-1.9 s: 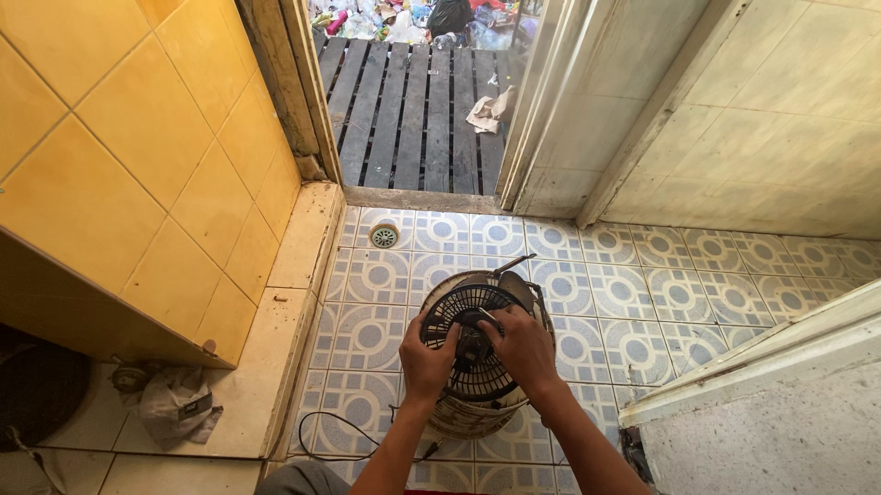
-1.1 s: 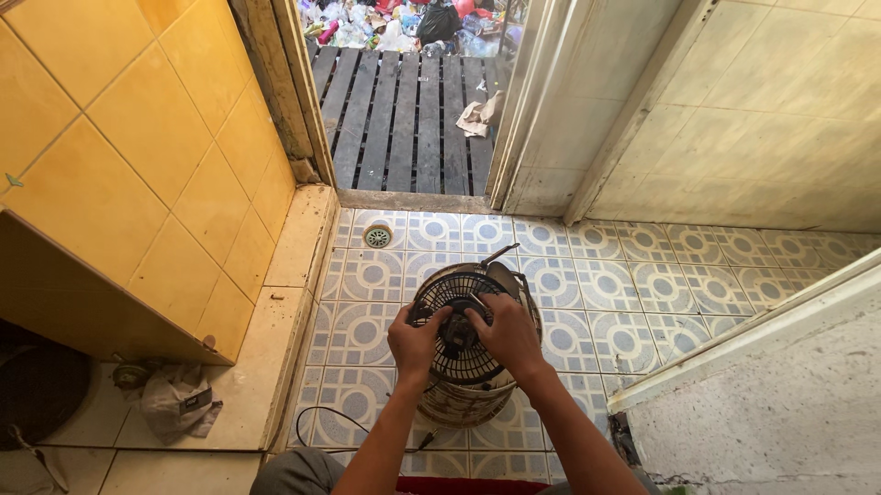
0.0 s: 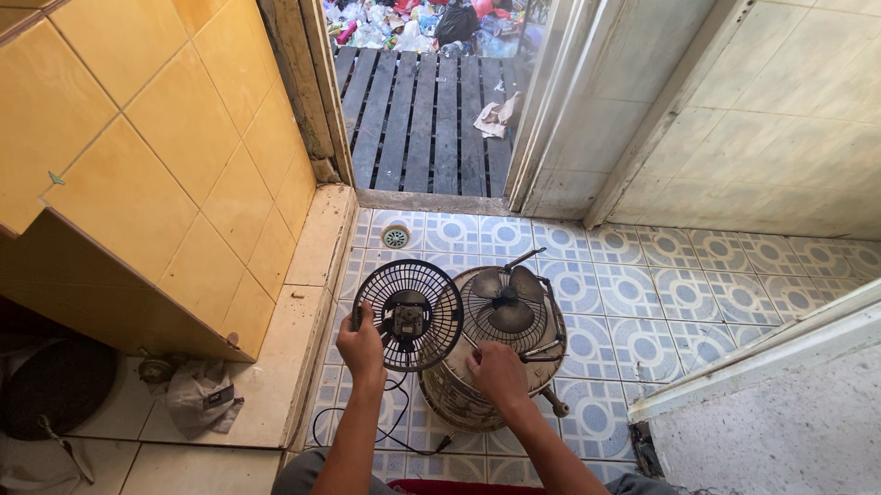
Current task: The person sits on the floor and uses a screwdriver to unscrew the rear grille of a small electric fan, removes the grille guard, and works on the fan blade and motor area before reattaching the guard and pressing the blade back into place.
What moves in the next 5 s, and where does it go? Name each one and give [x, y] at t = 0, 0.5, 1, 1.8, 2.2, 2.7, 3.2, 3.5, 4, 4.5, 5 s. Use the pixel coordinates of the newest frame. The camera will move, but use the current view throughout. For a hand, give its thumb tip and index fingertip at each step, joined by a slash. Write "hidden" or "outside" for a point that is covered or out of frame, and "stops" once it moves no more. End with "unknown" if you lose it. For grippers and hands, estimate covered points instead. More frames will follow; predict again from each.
black round fan grille with motor and cord: [407, 315] [439, 326] [468, 342] [480, 352] stops
black-handled screwdriver: [476, 352] [525, 345] [499, 333] [509, 336] [510, 336] [510, 337] [511, 338] [511, 339] [507, 339] [512, 337] [515, 335]
left hand: [365, 297]/[371, 303] [393, 310]/[404, 319] [421, 323]/[428, 327] [432, 337]/[438, 336] [434, 335]/[440, 335] [437, 334]/[440, 334] [468, 332]/[448, 336] [470, 331]/[446, 335] [469, 331]/[448, 340] [470, 332]/[448, 340] [465, 325]/[447, 343]
right hand: [469, 357]/[477, 360] [508, 339]/[509, 342] [489, 329]/[488, 326] [500, 338]/[500, 335] [499, 337]/[503, 340] [499, 340]/[501, 341] [500, 336]/[503, 342] stops

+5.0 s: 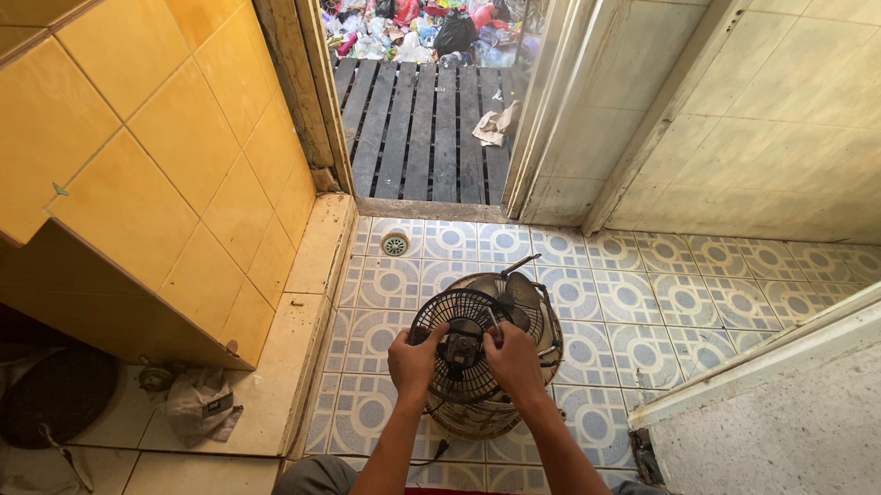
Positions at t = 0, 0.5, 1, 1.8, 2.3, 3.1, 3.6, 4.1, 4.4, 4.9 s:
black round fan grille with motor and cord: [463, 346] [463, 350] [496, 310] [456, 315] [455, 344] [459, 347] [487, 321] [501, 309] [496, 316] [493, 320]
black-handled screwdriver: [497, 333] [525, 336] [570, 290] [538, 317] [523, 328] [514, 340] [577, 316] [573, 308] [566, 317] [564, 324]
left hand: [448, 324]/[430, 341] [427, 317]/[431, 333] [458, 278]/[462, 298] [414, 288]/[422, 301] [411, 324]/[424, 338] [428, 320]/[427, 331] [444, 295]/[446, 317] [462, 284]/[460, 291] [457, 292]/[455, 301] [456, 295]/[453, 311]
right hand: [486, 335]/[491, 339] [505, 329]/[509, 332] [544, 286]/[544, 289] [513, 317]/[516, 321] [500, 330]/[506, 335] [494, 341]/[502, 345] [554, 300]/[556, 300] [553, 297]/[554, 300] [545, 307]/[548, 309] [542, 311]/[544, 313]

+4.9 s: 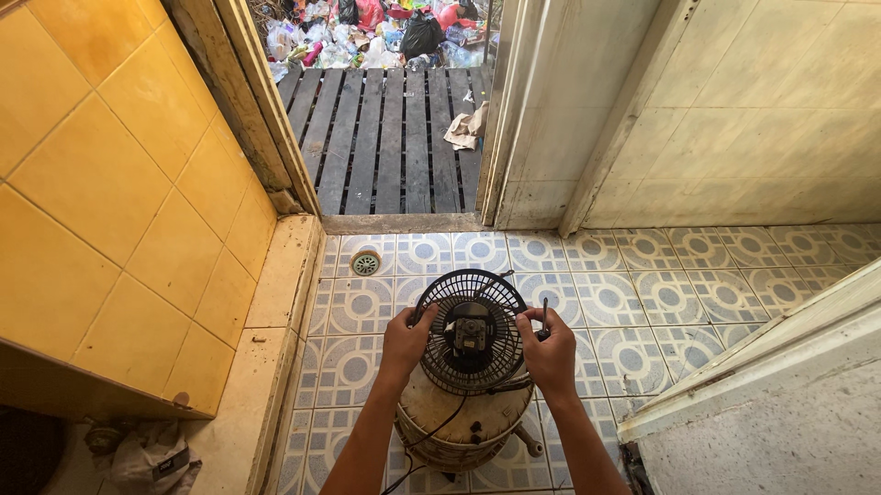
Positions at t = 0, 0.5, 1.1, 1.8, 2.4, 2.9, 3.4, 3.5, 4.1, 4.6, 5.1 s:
black-handled screwdriver: [544, 329] [542, 341] [541, 342] [549, 350] [543, 349] [542, 348] [532, 367] [524, 371] [510, 387] [492, 355] [490, 351]
left hand: [433, 306]/[432, 322] [429, 312]/[430, 320] [431, 313]/[428, 316] [428, 313]/[418, 311] [431, 311]/[414, 302] [427, 313]/[414, 307] [458, 335]/[457, 327] [474, 344]/[475, 334] [473, 345]/[479, 337] [450, 326]/[460, 324] [448, 325]/[461, 323]
right hand: [521, 316]/[524, 318] [519, 330]/[522, 331] [514, 334]/[517, 332] [521, 338]/[523, 338] [516, 335]/[520, 332] [516, 335]/[519, 331] [503, 348]/[496, 344] [497, 348]/[488, 342] [496, 340]/[485, 340] [492, 360]/[483, 344] [492, 357]/[486, 349]

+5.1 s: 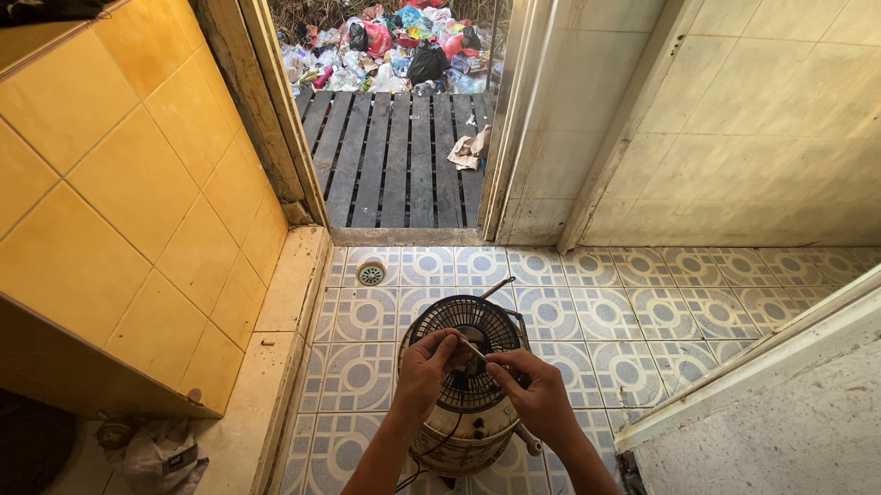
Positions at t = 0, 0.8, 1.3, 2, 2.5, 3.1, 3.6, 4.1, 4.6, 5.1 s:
black-handled screwdriver: [490, 363] [492, 372] [490, 372] [491, 370] [507, 375] [503, 377] [493, 383] [497, 385] [512, 379] [522, 379]
left hand: [450, 337]/[462, 336] [455, 344]/[465, 345] [452, 338]/[465, 337] [456, 336]/[470, 334] [435, 319]/[407, 302] [473, 335]/[477, 336] [463, 338]/[474, 346] [466, 341]/[478, 341] [460, 344]/[463, 334] [481, 370]/[475, 380]
right hand: [492, 368]/[486, 361] [490, 377]/[491, 367] [493, 383]/[491, 362] [494, 379]/[491, 362] [512, 383]/[510, 366] [507, 390]/[504, 372] [492, 393]/[496, 379] [500, 395]/[499, 386] [512, 389]/[511, 378] [522, 387]/[525, 375]

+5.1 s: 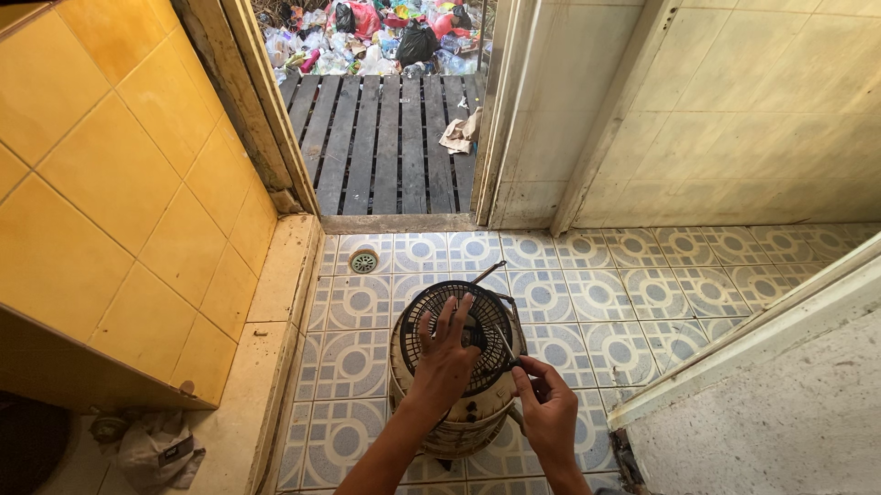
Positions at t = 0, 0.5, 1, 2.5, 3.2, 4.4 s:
black-handled screwdriver: [516, 363] [514, 362] [501, 371] [499, 368] [494, 372] [489, 403]
left hand: [475, 355]/[469, 365] [487, 348]/[479, 347] [456, 328]/[463, 328] [461, 331]/[466, 328] [463, 333]/[470, 326] [469, 349]/[477, 353]
right hand: [516, 371]/[519, 359] [514, 371]/[518, 359] [498, 378]/[502, 364] [499, 376]/[497, 365] [492, 380]/[489, 364] [488, 388]/[480, 353]

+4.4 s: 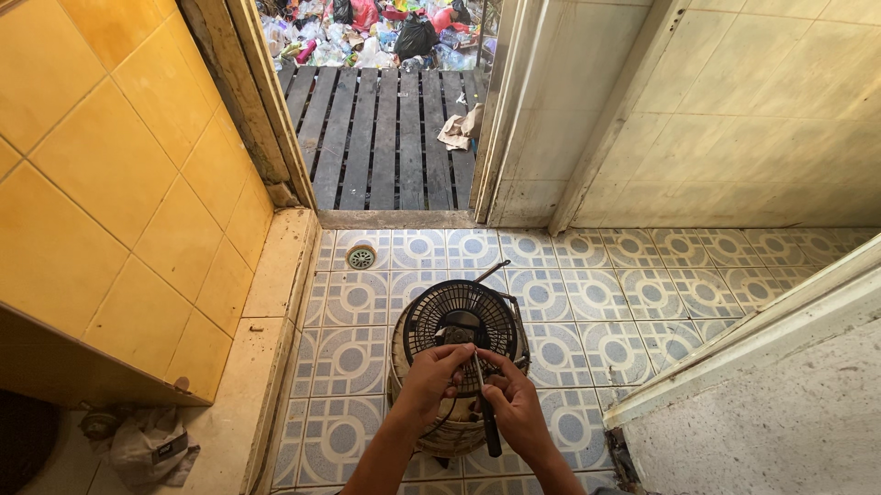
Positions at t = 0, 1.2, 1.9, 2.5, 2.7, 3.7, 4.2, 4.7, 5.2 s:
black round fan grille with motor and cord: [460, 337] [460, 337] [463, 338] [450, 347] [448, 353] [444, 356] [449, 358] stops
black-handled screwdriver: [486, 401] [490, 378] [502, 369] [499, 369] [488, 369] [496, 391] [499, 402] stops
left hand: [466, 347]/[474, 351] [464, 342]/[471, 360] [451, 301]/[425, 284] [427, 306]/[423, 301] [419, 318]/[417, 309] [416, 325]/[411, 322] [422, 332]/[417, 325] [429, 337]/[420, 329] [431, 336]/[421, 326]
right hand: [485, 386]/[478, 352] [475, 358]/[478, 350] [488, 352]/[489, 350] [483, 352]/[484, 355] [471, 349]/[472, 348] [462, 337]/[462, 339] [469, 343]/[466, 343] [473, 353]/[469, 344] [475, 351]/[474, 347]

